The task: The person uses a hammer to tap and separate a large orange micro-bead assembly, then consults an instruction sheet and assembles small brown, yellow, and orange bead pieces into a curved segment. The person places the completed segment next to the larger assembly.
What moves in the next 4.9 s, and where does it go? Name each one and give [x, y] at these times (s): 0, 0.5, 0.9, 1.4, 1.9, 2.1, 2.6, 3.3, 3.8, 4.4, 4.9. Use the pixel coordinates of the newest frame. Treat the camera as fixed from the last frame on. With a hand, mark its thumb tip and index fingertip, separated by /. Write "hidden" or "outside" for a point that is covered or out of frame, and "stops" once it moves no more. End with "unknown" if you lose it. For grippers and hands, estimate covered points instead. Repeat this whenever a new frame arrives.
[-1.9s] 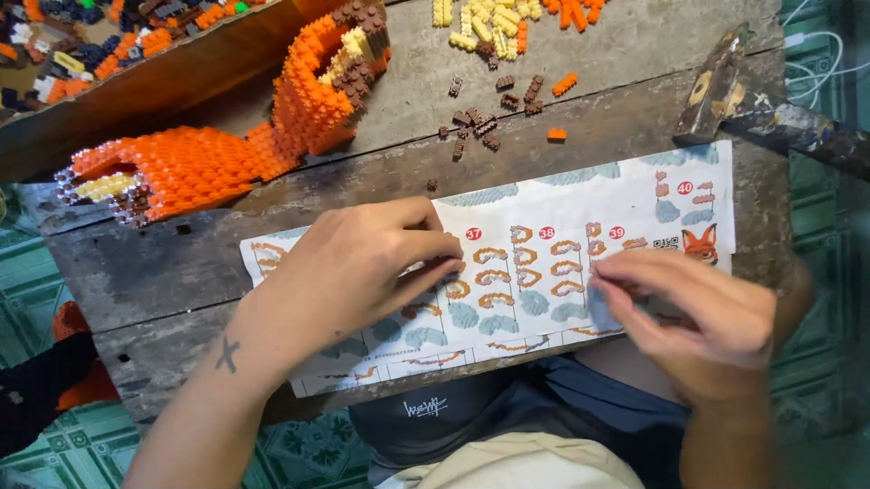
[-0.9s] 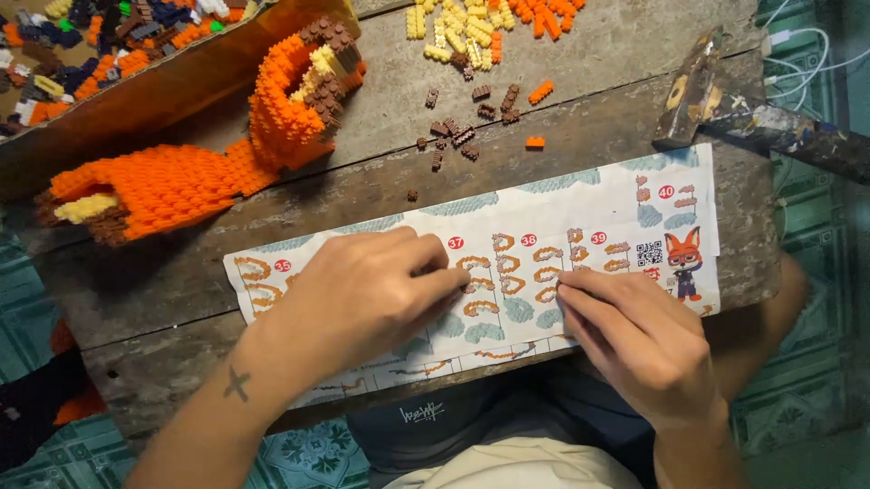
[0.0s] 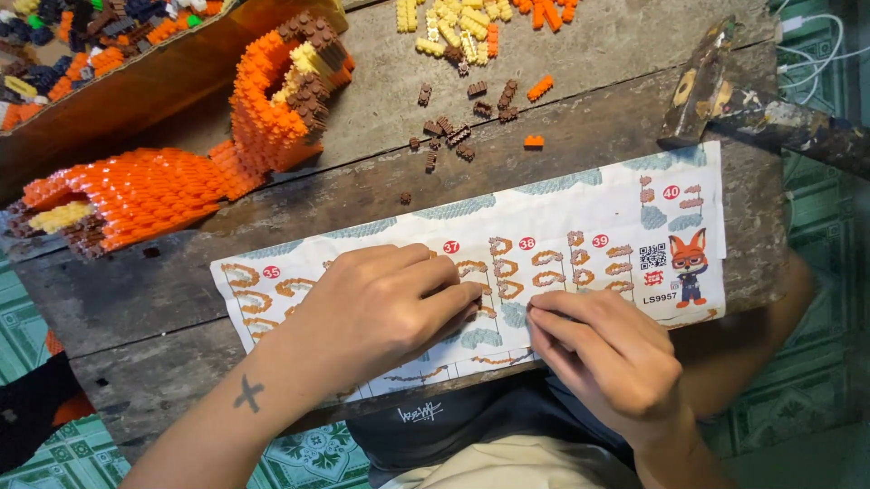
tiny brown brick: [529, 307] [506, 305] [512, 303] [523, 304] [517, 302] [519, 304] [509, 305] [496, 306] [484, 304] hidden hidden
right hand: [534, 321]/[538, 316] [510, 319]/[517, 315] [522, 319]/[522, 312] [524, 322]/[533, 314] [522, 321]/[525, 312] [522, 325]/[528, 315] [525, 316]/[525, 305] [500, 323]/[507, 316] [489, 323]/[493, 313] [489, 324]/[494, 316] [482, 329]/[483, 311]

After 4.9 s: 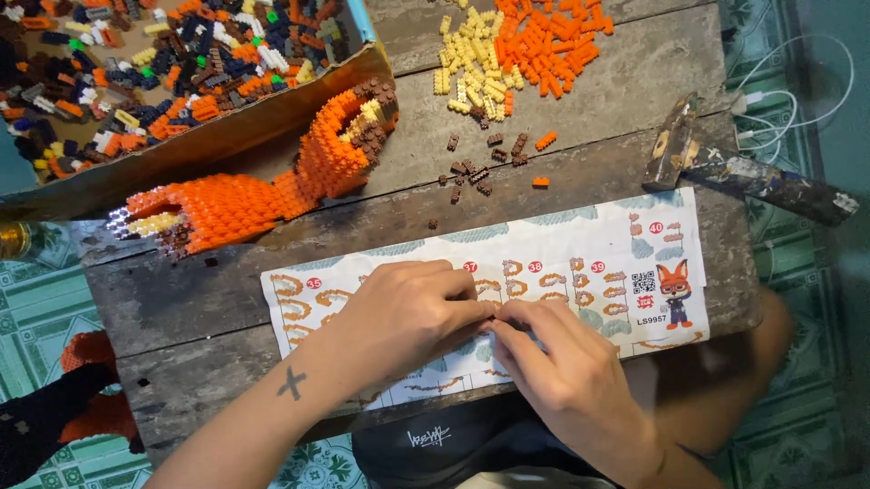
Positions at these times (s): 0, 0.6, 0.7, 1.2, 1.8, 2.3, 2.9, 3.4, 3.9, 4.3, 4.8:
tiny brown brick: hidden [485, 196] [499, 218] [557, 317] [557, 318] [533, 315] [497, 316] hidden hidden hidden hidden
left hand: [478, 326]/[496, 312] [470, 330]/[486, 307] [471, 329]/[487, 307] [481, 323]/[475, 313] [480, 328]/[480, 311] [477, 327]/[484, 314] [479, 328]/[487, 310] [481, 329]/[484, 312] [479, 328]/[482, 311] [479, 329]/[482, 313] [478, 327]/[461, 320]
right hand: [495, 345]/[497, 328] [495, 201]/[497, 191] [512, 230]/[515, 212] [572, 345]/[569, 318] [569, 349]/[568, 325] [545, 340]/[541, 320] [511, 340]/[506, 318] [511, 341]/[507, 315] [508, 335]/[505, 317] [511, 349]/[502, 318] [483, 207]/[474, 201]

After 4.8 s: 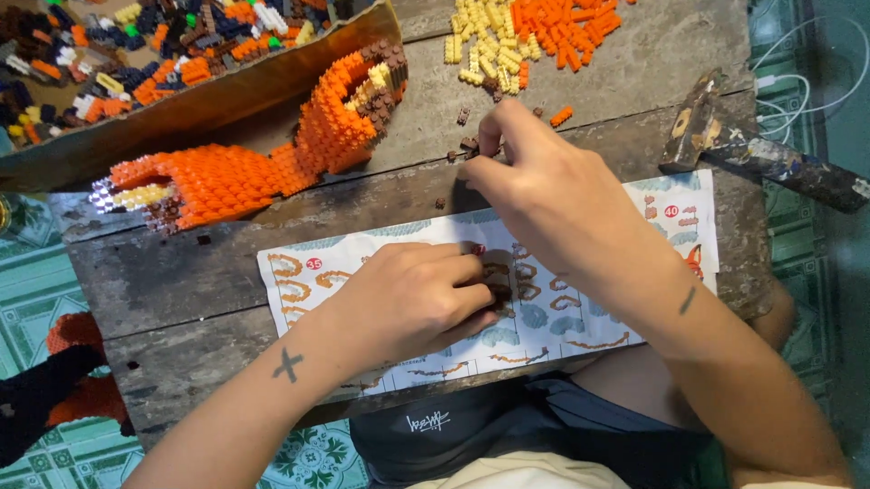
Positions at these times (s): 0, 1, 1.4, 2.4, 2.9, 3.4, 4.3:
tiny brown brick: [470, 156] [575, 292] [572, 292] [566, 291] [535, 293] [504, 292] hidden
left hand: [485, 310]/[468, 302] [502, 306]/[479, 300] [501, 316]/[504, 296] [489, 313]/[486, 290] [487, 309]/[491, 292] stops
right hand: [495, 183]/[484, 177] [589, 318]/[586, 297] [585, 316]/[584, 295] [578, 321]/[577, 298] [546, 317]/[549, 299] [523, 320]/[514, 294] [533, 129]/[527, 112]

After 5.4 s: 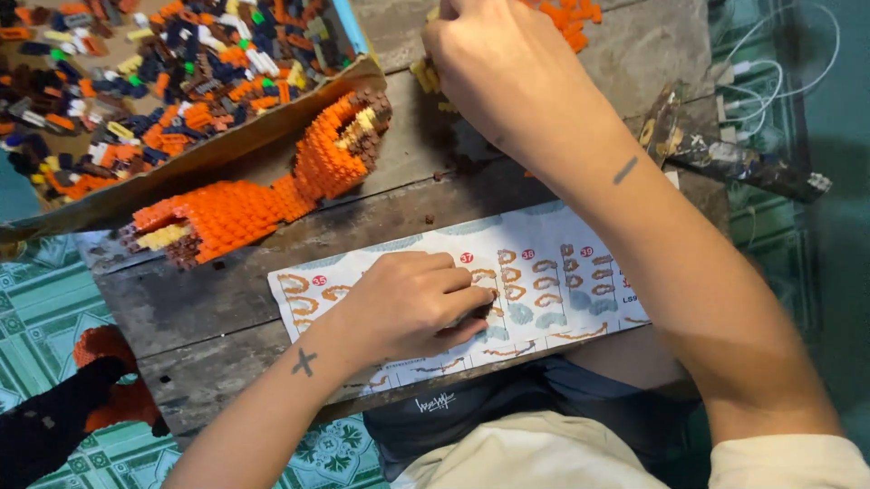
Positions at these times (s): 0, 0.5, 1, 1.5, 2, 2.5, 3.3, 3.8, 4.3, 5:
small brown and yellow brick segment: [484, 308] [492, 304] [492, 309] [491, 311] [490, 312] [492, 304] [492, 306] [494, 310] [494, 318] [489, 337]
tiny yellow brick: hidden hidden [530, 289] [537, 285] [534, 286] [511, 293] [503, 296] [501, 296] [499, 296] [494, 317]
left hand: [474, 314]/[482, 299] [481, 315]/[481, 298] [485, 321]/[480, 300] [488, 324]/[479, 303] [488, 324]/[479, 303] [478, 317]/[488, 296] [478, 318]/[489, 297] [485, 321]/[476, 301] [500, 336]/[472, 311] [485, 314]/[474, 311]
right hand: [454, 64]/[460, 59] [581, 297]/[573, 275] [541, 318]/[535, 296] [547, 314]/[540, 292] [546, 313]/[542, 293] [526, 320]/[523, 302] [517, 322]/[513, 304] [522, 241]/[514, 217] [474, 19]/[466, 2] [458, 46]/[474, 44]

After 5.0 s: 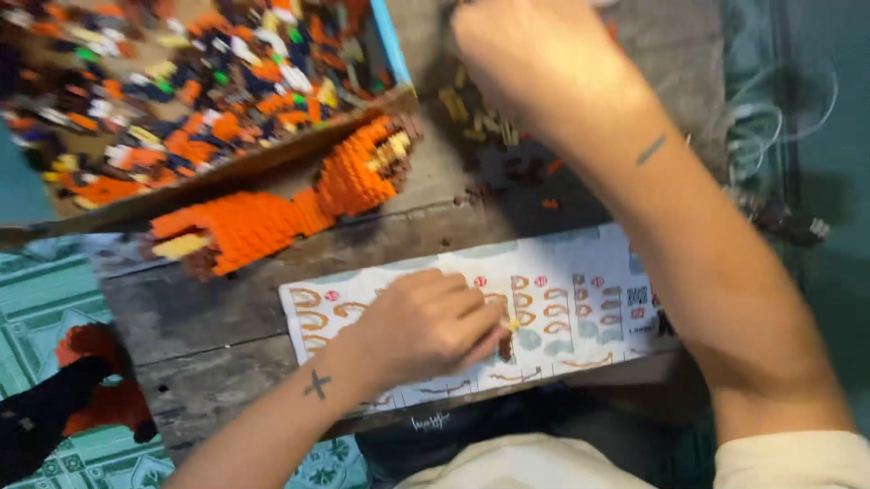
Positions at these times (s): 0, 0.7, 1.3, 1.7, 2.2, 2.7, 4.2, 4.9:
small brown and yellow brick segment: [506, 344] [513, 328] [513, 328] [513, 328] [515, 325] [515, 315] stops
tiny yellow brick: hidden [438, 191] [482, 242] [507, 271] [519, 305] [514, 302] hidden hidden
left hand: [500, 320]/[490, 317] [376, 218]/[378, 205] [451, 236]/[452, 215] [489, 291]/[499, 271] [498, 321]/[511, 303] [501, 309]/[497, 302] stops
right hand: [490, 53]/[505, 52] [542, 127]/[538, 112] [474, 224]/[465, 204] [522, 289]/[517, 272] [505, 341]/[519, 317] [514, 334]/[522, 315] [515, 330]/[519, 310] [517, 325]/[520, 309]

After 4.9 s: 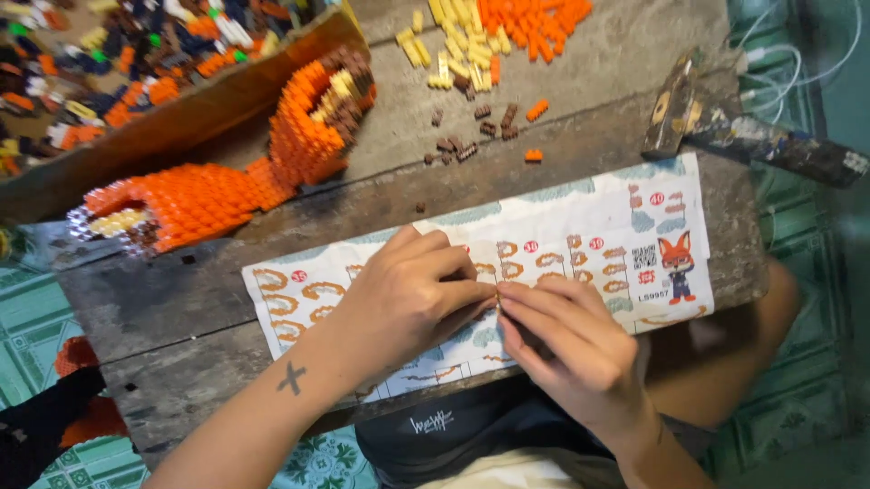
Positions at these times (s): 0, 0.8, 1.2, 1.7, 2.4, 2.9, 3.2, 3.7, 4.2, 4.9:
small brown and yellow brick segment: [498, 303] [515, 316] stops
small brown brick: hidden [463, 142] [553, 176] [609, 238] [579, 259] [524, 254] stops
small brown brick: hidden hidden hidden hidden [491, 224] [511, 249] [513, 254] [513, 257] [516, 254] [513, 261]
left hand: [484, 301]/[488, 295] [487, 288]/[485, 281] [434, 197]/[441, 157] [455, 143]/[442, 152] [492, 237]/[503, 212] [495, 271]/[505, 245] [499, 272]/[511, 247] [500, 276]/[512, 250] [499, 274]/[514, 249] [497, 282]/[512, 254]
right hand: [505, 321]/[505, 301] [466, 148]/[472, 133] [547, 195]/[546, 149] [620, 255]/[623, 232] [590, 278]/[603, 248] [536, 277]/[538, 246] [537, 272]/[538, 243] [532, 275]/[533, 246] [536, 273]/[533, 243] [532, 278]/[537, 255]

